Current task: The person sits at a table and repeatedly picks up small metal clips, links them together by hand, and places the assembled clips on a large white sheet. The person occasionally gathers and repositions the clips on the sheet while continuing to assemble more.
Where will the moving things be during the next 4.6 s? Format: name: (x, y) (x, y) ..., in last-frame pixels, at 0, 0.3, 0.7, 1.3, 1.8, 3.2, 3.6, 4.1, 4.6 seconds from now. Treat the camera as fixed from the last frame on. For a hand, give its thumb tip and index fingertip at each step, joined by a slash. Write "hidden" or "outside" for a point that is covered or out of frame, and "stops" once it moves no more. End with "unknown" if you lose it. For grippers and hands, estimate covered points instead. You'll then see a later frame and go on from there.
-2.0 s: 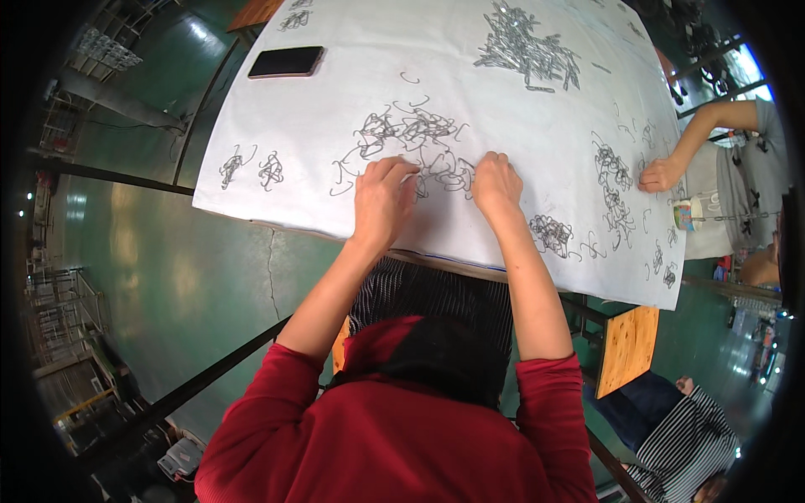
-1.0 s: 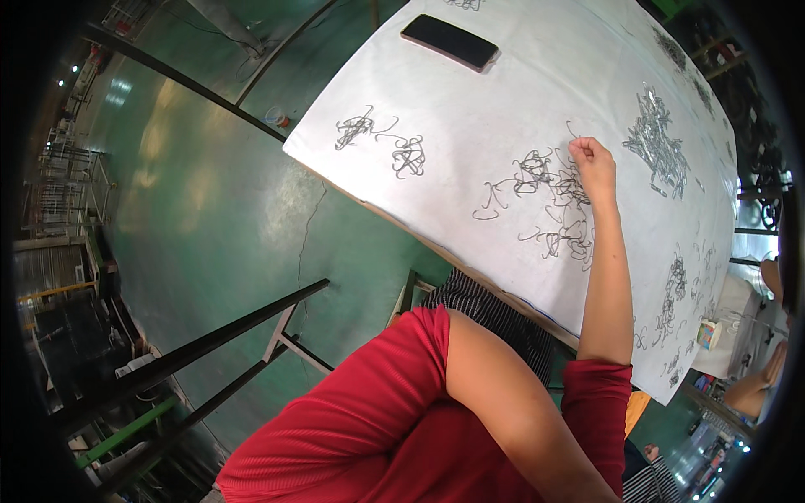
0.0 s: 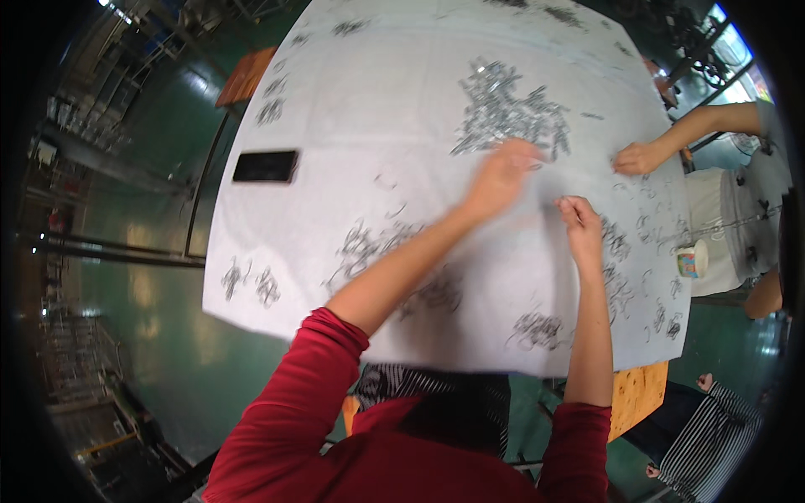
pile of flat silver metal clips: (506, 113) (493, 123) (505, 145) (520, 189) (523, 196) stops
tangled pile of wire hooks: (384, 254) (384, 254) (384, 254) (379, 265) (374, 260) (384, 276) stops
chain of linked metal clips and hooks: hidden hidden hidden hidden hidden (489, 283) (511, 316) (502, 325) (491, 307)
left hand: (535, 162)/(539, 150) (459, 81)/(446, 68) (503, 116)/(492, 100) (456, 285)/(457, 249) (406, 293)/(416, 274) (486, 294)/(485, 285) (498, 321)/(499, 309) (478, 281)/(477, 275) (487, 301)/(486, 291)
right hand: (560, 202)/(557, 201) (559, 121)/(558, 117) (518, 111)/(513, 108) (484, 241)/(483, 238) (492, 255)/(500, 235) (540, 308)/(545, 305) (527, 310)/(538, 311) (511, 325)/(525, 327) (490, 319)/(498, 319)

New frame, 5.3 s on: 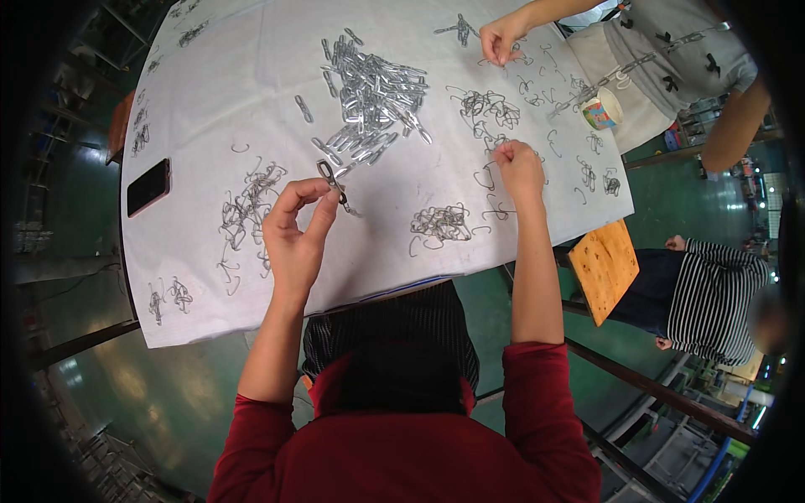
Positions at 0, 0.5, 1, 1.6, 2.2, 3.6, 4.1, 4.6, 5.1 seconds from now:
chain of linked metal clips and hooks: (342, 197) (339, 199) (343, 209) (341, 216) (356, 210) (462, 325) (453, 319) (446, 305) (444, 299)
flat silver metal clip: (326, 172) (323, 175) (325, 184) (324, 193) (347, 185) hidden hidden hidden hidden
flat silver metal clip: hidden hidden hidden hidden hidden (411, 205) (456, 302) hidden hidden
left hand: (334, 196)/(329, 188) (331, 198)/(326, 192) (334, 210)/(328, 204) (333, 219)/(327, 213) (354, 211)/(347, 203) (402, 232)/(400, 224) (449, 321)/(451, 309) (442, 317)/(442, 307) (437, 310)/(436, 300)
right hand: (494, 154)/(500, 154) (492, 133)/(494, 132) (529, 150)/(529, 149) (507, 132)/(507, 132) (484, 140)/(489, 134) (474, 324)/(501, 331) (455, 324)/(471, 326) (540, 156)/(540, 153) (513, 182)/(519, 176)

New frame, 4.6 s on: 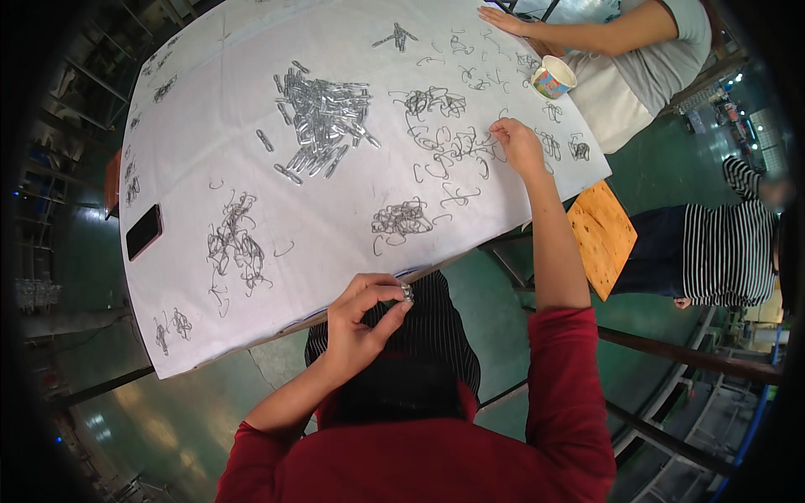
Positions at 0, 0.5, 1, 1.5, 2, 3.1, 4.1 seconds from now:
flat silver metal clip: (288, 174) (288, 174) (288, 174) (283, 176) (350, 200) hidden hidden
left hand: (406, 306)/(403, 295) (402, 301)/(397, 291) (404, 299)/(398, 292) (289, 187)/(291, 173) (341, 231)/(344, 221) (395, 303)/(394, 291) (399, 309)/(395, 300)
right hand: (495, 137)/(495, 134) (464, 166)/(469, 159) (422, 284)/(439, 261) (424, 315)/(449, 305) (411, 309)/(426, 298) (462, 236)/(467, 227) (464, 226)/(483, 196)

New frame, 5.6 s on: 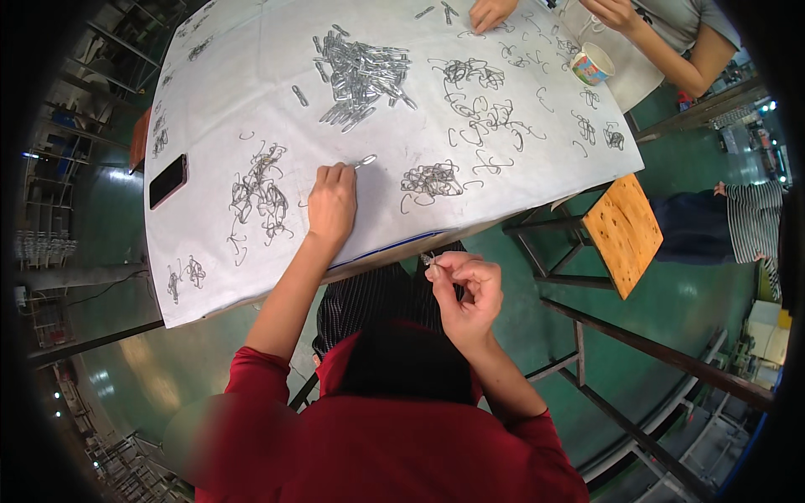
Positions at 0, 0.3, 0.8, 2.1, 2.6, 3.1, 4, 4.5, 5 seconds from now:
chain of linked metal clips and hooks: (429, 260) (425, 258) (423, 248) (425, 241) (419, 258) (420, 249) (421, 237) (414, 251) (415, 252)
flat silver metal clip: (364, 162) (381, 173) (419, 224) hidden hidden hidden hidden hidden hidden
flat silver metal clip: hidden hidden hidden hidden (353, 120) (409, 201) (411, 228) hidden hidden
left hand: (349, 177)/(348, 168) (364, 188)/(364, 178) (417, 243)/(415, 236) (420, 259)/(417, 248) (350, 126)/(345, 120) (406, 228)/(409, 218) (418, 249)/(417, 236) (417, 261)/(414, 248) (412, 265)/(406, 257)
right hand: (435, 268)/(457, 272) (426, 264)/(445, 265) (425, 259)/(443, 251) (436, 239)/(460, 228) (432, 277)/(461, 277) (420, 262)/(439, 264) (424, 258)/(445, 259) (541, 130)/(543, 129) (525, 126)/(523, 119)

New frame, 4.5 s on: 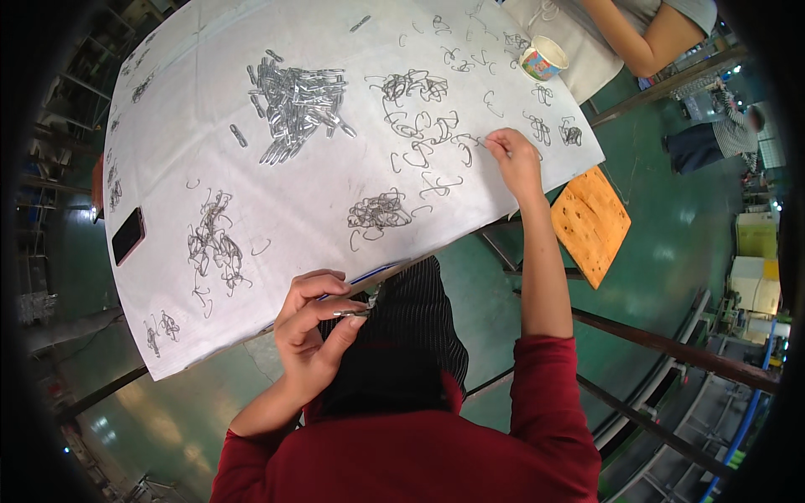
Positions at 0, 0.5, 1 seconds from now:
chain of linked metal clips and hooks: (360, 311) (363, 306) (375, 299)
left hand: (364, 319)/(358, 309) (362, 320)/(354, 314) (367, 299)/(362, 291)
right hand: (488, 142)/(491, 140) (472, 136)/(469, 129) (459, 121)/(458, 120)

